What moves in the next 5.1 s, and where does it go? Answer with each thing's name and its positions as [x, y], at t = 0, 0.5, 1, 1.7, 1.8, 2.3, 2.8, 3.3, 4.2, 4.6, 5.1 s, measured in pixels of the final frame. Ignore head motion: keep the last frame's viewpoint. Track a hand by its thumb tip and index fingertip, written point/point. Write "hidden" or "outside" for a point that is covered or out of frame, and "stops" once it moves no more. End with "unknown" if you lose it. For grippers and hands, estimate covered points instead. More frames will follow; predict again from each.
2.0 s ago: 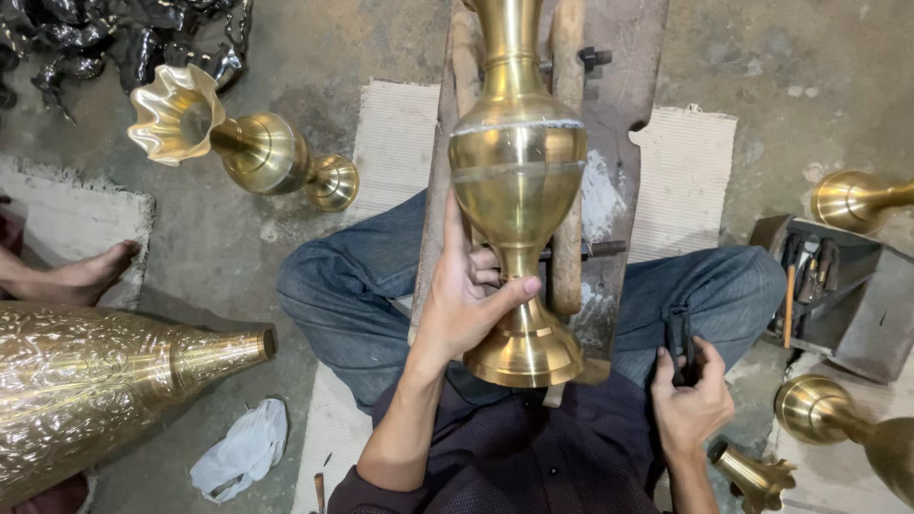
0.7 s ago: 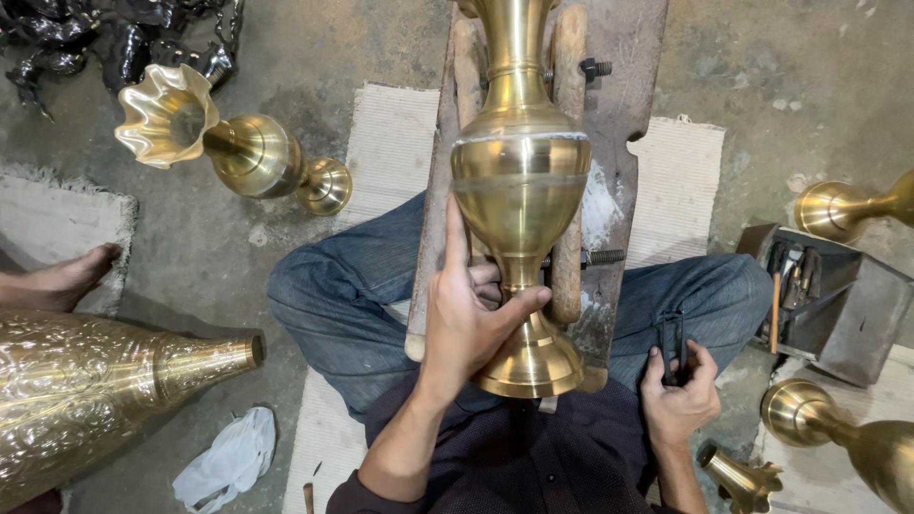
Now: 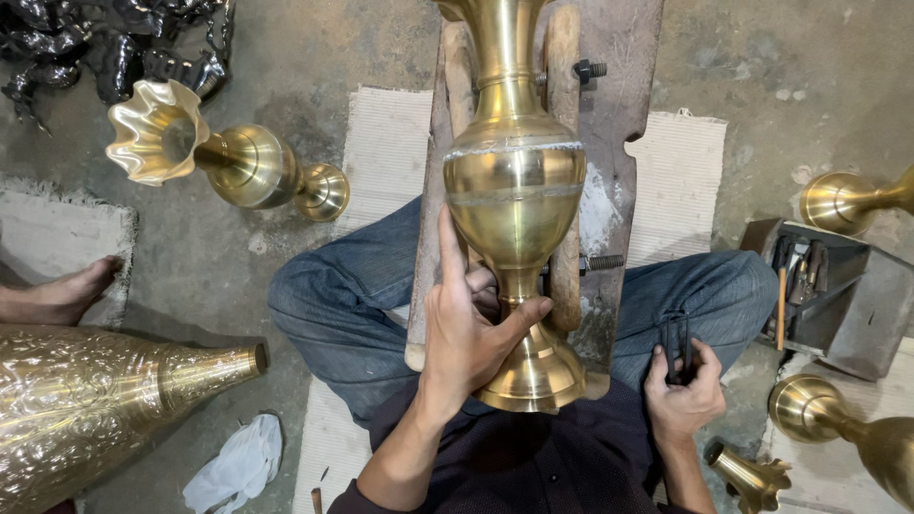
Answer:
black metal dividers: [677, 347] [679, 349] [679, 349] [677, 351] [679, 353] [677, 353] [679, 351] [677, 351] [674, 352] [653, 375] [654, 374]
left hand: [544, 302]/[435, 206] [549, 293]/[439, 196] [545, 298]/[438, 199] [541, 299]/[429, 206] [542, 297]/[429, 204] [540, 298]/[427, 203] [521, 306]/[426, 206] [524, 304]/[425, 207] [533, 300]/[428, 206] [533, 304]/[434, 209] [536, 313]/[435, 217]
right hand: [661, 347]/[695, 341] [662, 345]/[697, 340] [663, 347]/[693, 343] [658, 346]/[690, 344] [657, 346]/[690, 343] [656, 346]/[688, 343] [656, 347]/[686, 343] [657, 346]/[687, 343] [657, 357]/[685, 348] [638, 392]/[669, 372] [734, 380]/[744, 380]

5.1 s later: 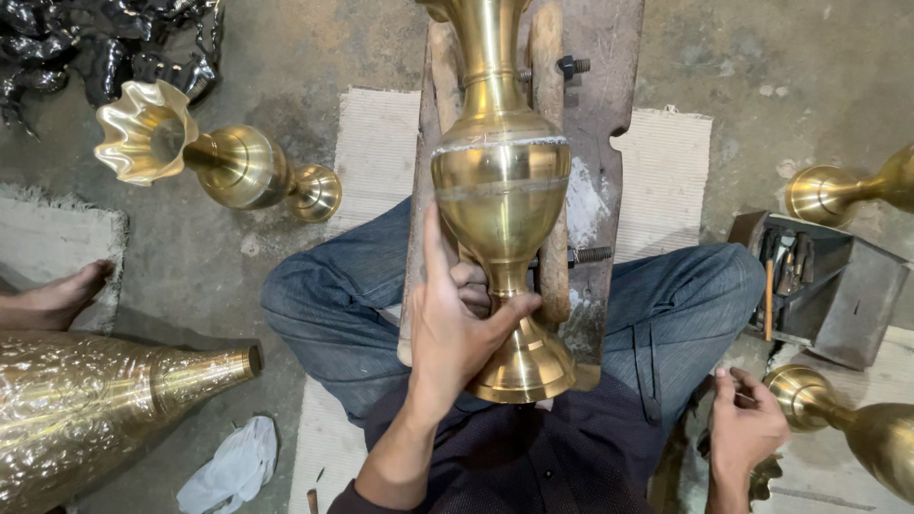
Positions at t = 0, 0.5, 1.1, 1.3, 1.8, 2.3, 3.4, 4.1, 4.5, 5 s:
plain brass vase with chalk bands: [501, 197] [502, 193] [499, 194] [497, 189] [484, 123] [468, 98] [461, 89] [463, 91] stops
engraving chisel with dark brown handle: hidden hidden [701, 393] [710, 384] [816, 334] [736, 270] [572, 69] [574, 74] [577, 79] [579, 80]
left hand: [525, 303]/[424, 211] [524, 296]/[419, 208] [524, 288]/[429, 188] [525, 289]/[423, 193] [510, 221]/[412, 131] [489, 191]/[407, 105] [488, 181]/[398, 104] stops
right hand: [723, 369]/[733, 369] [686, 391]/[712, 388] [685, 394]/[698, 383] [701, 379]/[713, 386] [770, 335]/[806, 332] [690, 268]/[746, 232] [475, 78]/[486, 53] [476, 73]/[496, 87] [479, 81]/[505, 96] [483, 88]/[509, 97]

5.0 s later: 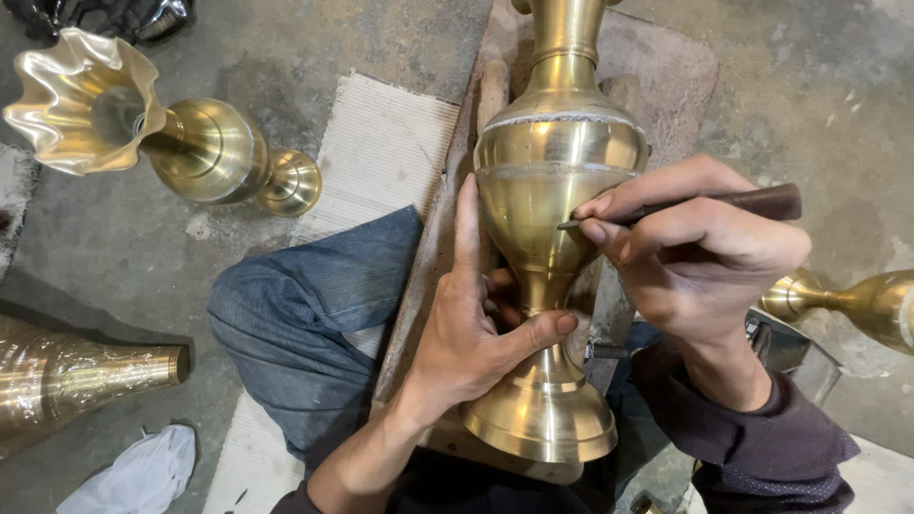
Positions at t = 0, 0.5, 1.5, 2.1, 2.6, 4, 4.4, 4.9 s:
plain brass vase with chalk bands: [557, 194] [553, 197] [575, 205] [580, 211] [583, 231] [546, 200] stops
engraving chisel with dark brown handle: [680, 213] [679, 214] [667, 470] [667, 470] hidden hidden hidden hidden
left hand: [568, 320]/[462, 177] [566, 320]/[459, 179] [559, 303]/[498, 205] [566, 317]/[492, 213] [595, 357]/[489, 203] [559, 331]/[453, 178] stops
right hand: [590, 220]/[625, 246] [594, 214]/[623, 245] outside [660, 506]/[673, 507] [681, 471]/[691, 467] [582, 214]/[616, 154] [578, 216]/[594, 205] [585, 211]/[606, 228]

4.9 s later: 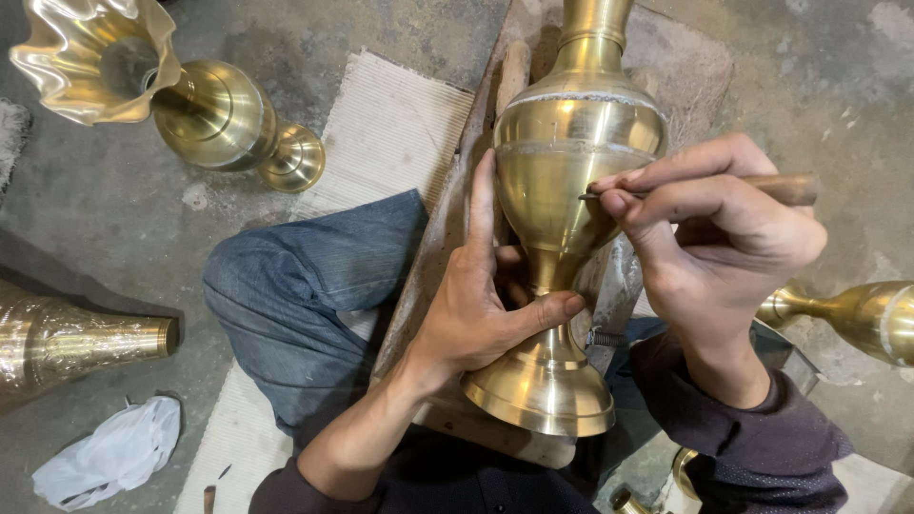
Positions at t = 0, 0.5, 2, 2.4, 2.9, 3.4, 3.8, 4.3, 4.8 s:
plain brass vase with chalk bands: [574, 174] [581, 173] [587, 172] [589, 170] [591, 168] [591, 170] [594, 170] [603, 173] [607, 169]
engraving chisel with lighter wooden handle: [697, 191] [703, 188] [713, 189] [718, 188] [723, 192] [724, 196] [729, 193] [741, 201] [742, 195]
left hand: [577, 303]/[478, 148] [582, 299]/[480, 154] [585, 294]/[488, 152] [587, 293]/[491, 154] [590, 290]/[495, 153] [587, 289]/[497, 146] [591, 287]/[498, 153] [596, 291]/[499, 159] [598, 292]/[506, 159]
right hand: [613, 182]/[634, 199] [620, 177]/[644, 216] [618, 184]/[652, 213] [623, 190]/[659, 224] [623, 193]/[665, 229] [626, 197]/[662, 231] [630, 194]/[666, 224] [644, 206]/[678, 237] [641, 204]/[678, 233]

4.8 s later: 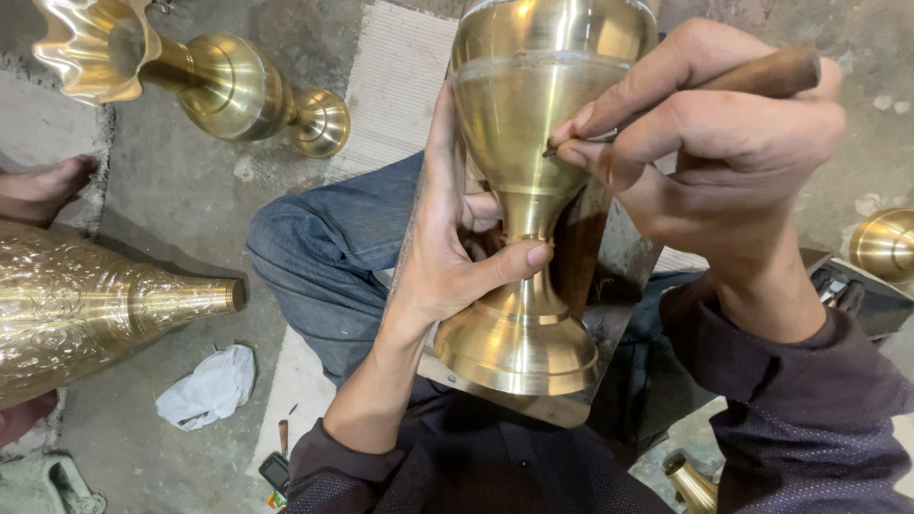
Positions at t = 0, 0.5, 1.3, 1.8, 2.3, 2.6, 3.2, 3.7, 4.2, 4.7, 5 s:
engraving chisel with lighter wooden handle: [685, 106] [670, 102] [685, 102] [727, 135] [676, 165] [670, 165] [672, 163] [668, 167] [667, 169] [672, 162] [674, 160]
right hand: [560, 132]/[606, 165] [565, 125]/[594, 158] [559, 141]/[603, 173] [686, 137]/[736, 157] [618, 145]/[646, 179] [608, 139]/[627, 185] [612, 135]/[633, 177] [606, 139]/[624, 187] [607, 137]/[624, 189] [612, 129]/[631, 175] [609, 131]/[627, 180]

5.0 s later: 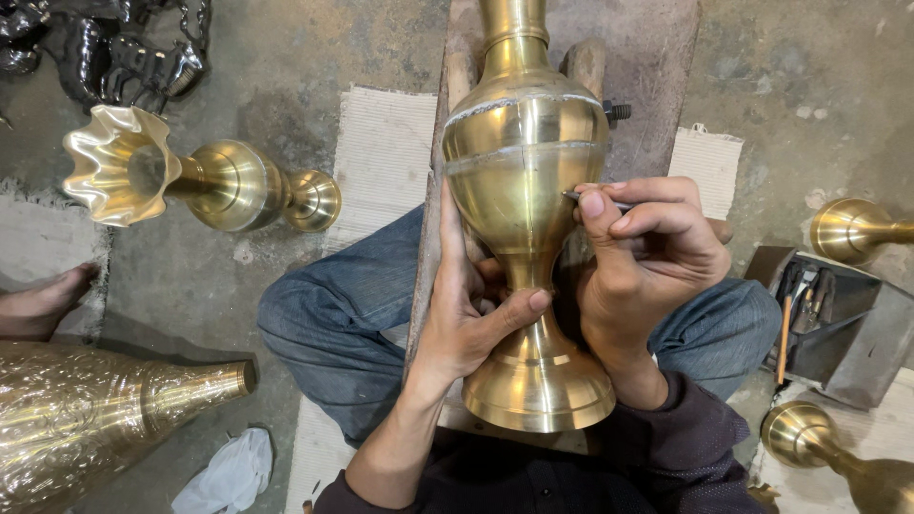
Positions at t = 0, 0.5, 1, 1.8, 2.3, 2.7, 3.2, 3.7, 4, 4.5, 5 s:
engraving chisel with lighter wooden handle: [647, 213] [639, 228] [631, 237] [636, 244] [748, 268] [737, 268] [716, 253] [696, 223] [640, 190] [639, 189] [643, 178]
left hand: [547, 295]/[444, 177] [548, 297]/[446, 177] [544, 294]/[446, 176] [548, 298]/[449, 180] [533, 298]/[465, 183] [555, 313]/[455, 188] [541, 309]/[453, 187] [537, 304]/[449, 188] [536, 309]/[447, 190] [537, 303]/[449, 184] [541, 299]/[449, 185]
right hand: [590, 196]/[612, 232] [583, 207]/[605, 247] [568, 214]/[591, 253] [569, 234]/[595, 260] [696, 261]/[725, 297] [681, 263]/[711, 297] [662, 254]/[693, 286] [633, 228]/[664, 261] [573, 202]/[596, 219] [560, 193]/[589, 217] [556, 187]/[592, 206]

